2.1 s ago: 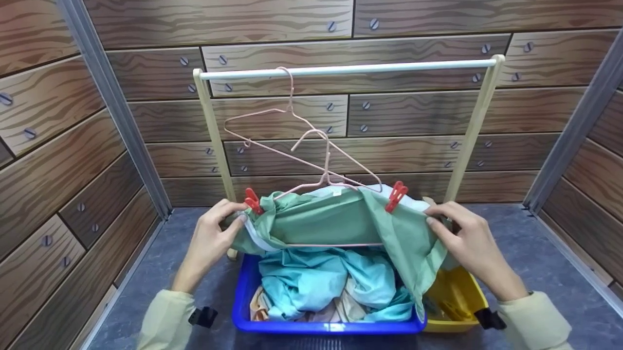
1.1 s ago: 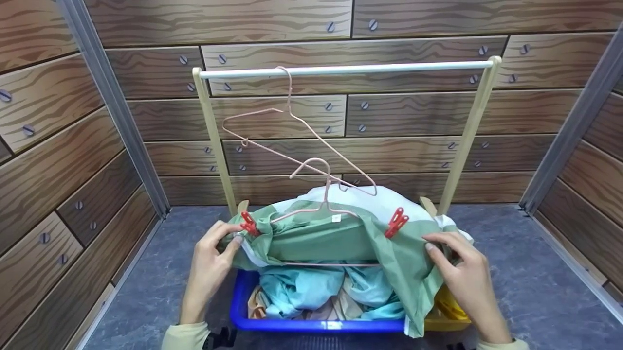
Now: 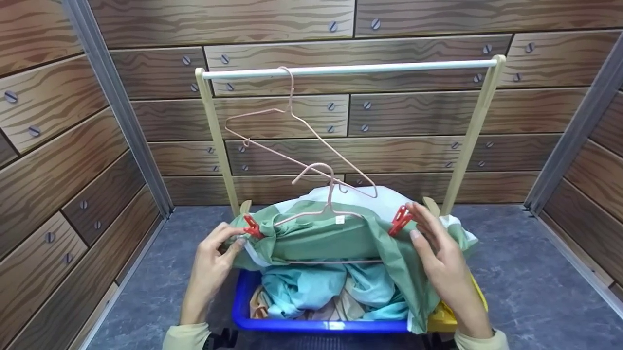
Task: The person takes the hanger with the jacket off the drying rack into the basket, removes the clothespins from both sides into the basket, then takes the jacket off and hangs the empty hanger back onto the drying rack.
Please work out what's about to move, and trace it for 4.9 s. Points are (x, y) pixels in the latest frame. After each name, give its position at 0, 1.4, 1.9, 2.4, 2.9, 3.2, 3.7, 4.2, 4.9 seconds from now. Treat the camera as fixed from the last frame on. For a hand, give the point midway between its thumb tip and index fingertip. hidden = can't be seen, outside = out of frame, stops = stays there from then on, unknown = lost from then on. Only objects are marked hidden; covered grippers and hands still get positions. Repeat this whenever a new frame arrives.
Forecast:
green and white jacket: (354, 235) (355, 236) (355, 234) (355, 235) (355, 235) (355, 234) (355, 233) (354, 223) (374, 230)
pink wire hanger: (329, 230) (333, 233) (330, 229) (328, 229) (328, 228) (328, 227) (328, 226) (327, 226) (330, 206)
red clothespin: (400, 221) (403, 227) (433, 228) (478, 255) (439, 311) stops
right hand: (420, 220) (425, 230) (451, 233) (482, 258) (468, 273) (463, 260) (415, 258) (345, 255) (282, 230)

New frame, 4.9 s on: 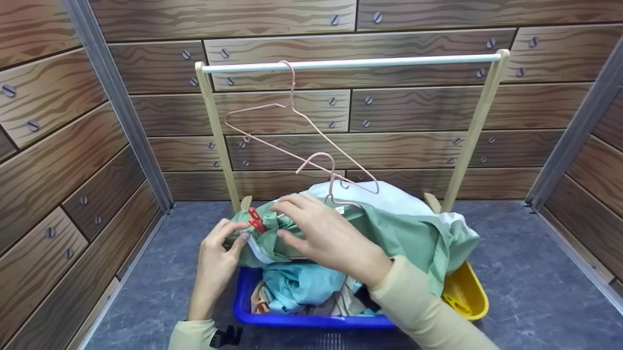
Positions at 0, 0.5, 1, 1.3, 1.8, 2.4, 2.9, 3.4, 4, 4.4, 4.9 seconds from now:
green and white jacket: (375, 226) (367, 229) (366, 230) (364, 229) (363, 230) (365, 228) (349, 226) (354, 228) stops
pink wire hanger: (331, 201) (331, 203) (332, 205) (332, 204) (331, 205) (331, 203) (330, 192) (330, 221) stops
red clothespin: (256, 221) (255, 217) (256, 216) (256, 217) (258, 215) (260, 212) (314, 215) (391, 218) (463, 240) (469, 260) (453, 302)
right hand: (284, 225) (260, 219) (261, 222) (264, 223) (264, 222) (268, 217) (322, 220) (403, 222) (469, 243) (470, 262) (466, 262)

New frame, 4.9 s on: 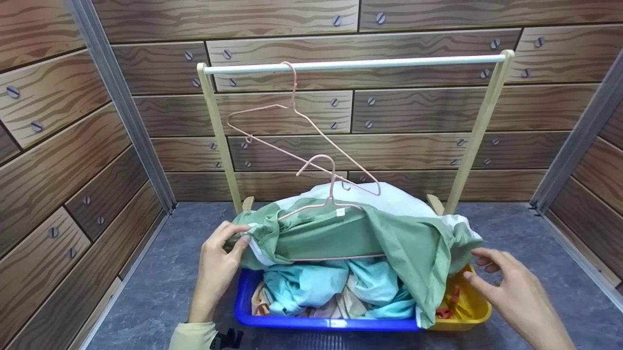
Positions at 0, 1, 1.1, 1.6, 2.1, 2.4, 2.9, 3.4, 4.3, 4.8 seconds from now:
right hand: (469, 265) (398, 243) (397, 241) (408, 237) (421, 240) (440, 241) (447, 255) (441, 259) (440, 247) (453, 237)

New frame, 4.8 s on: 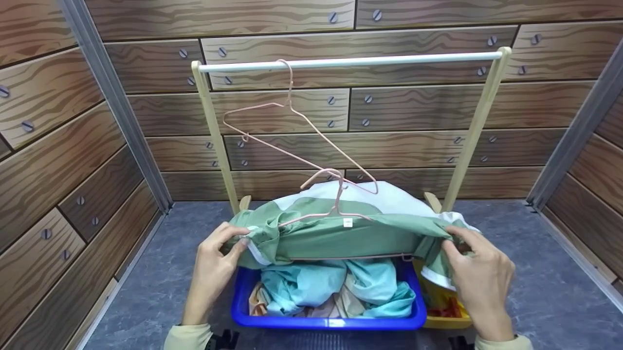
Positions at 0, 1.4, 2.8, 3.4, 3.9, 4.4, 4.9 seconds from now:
pink wire hanger: (336, 229) (333, 229) (328, 228) (331, 241) (328, 238) stops
left hand: (261, 240) (255, 239) (251, 238) (250, 239) stops
right hand: (451, 235) (436, 239) (438, 239) (455, 238) (456, 245) (454, 262) (458, 251)

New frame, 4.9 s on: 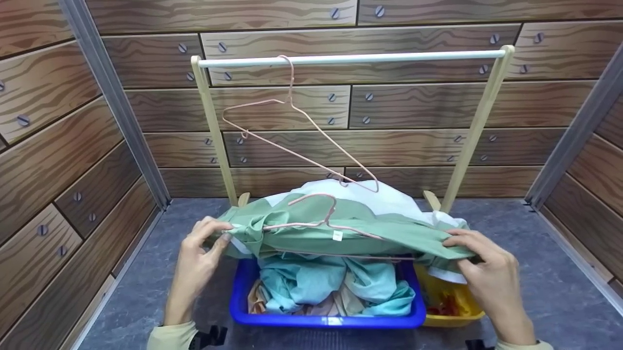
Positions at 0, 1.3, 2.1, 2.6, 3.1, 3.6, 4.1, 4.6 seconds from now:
right hand: (458, 250) (433, 244) (442, 240) (448, 235) (449, 237) (451, 240) stops

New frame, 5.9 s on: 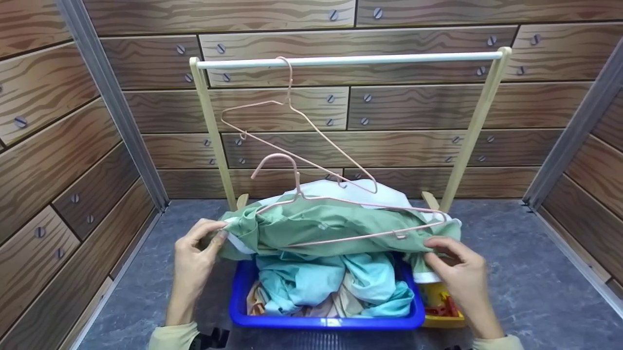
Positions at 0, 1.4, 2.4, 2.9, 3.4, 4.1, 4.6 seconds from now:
pink wire hanger: (307, 214) (313, 217) (328, 221) (337, 222) (345, 222) (354, 222) (361, 222)
left hand: (241, 231) (245, 231) (276, 226) (269, 227) (266, 230) (255, 231) (248, 229)
right hand: (429, 250) (406, 252) (438, 248) (445, 247) (453, 246) (463, 243) (469, 243)

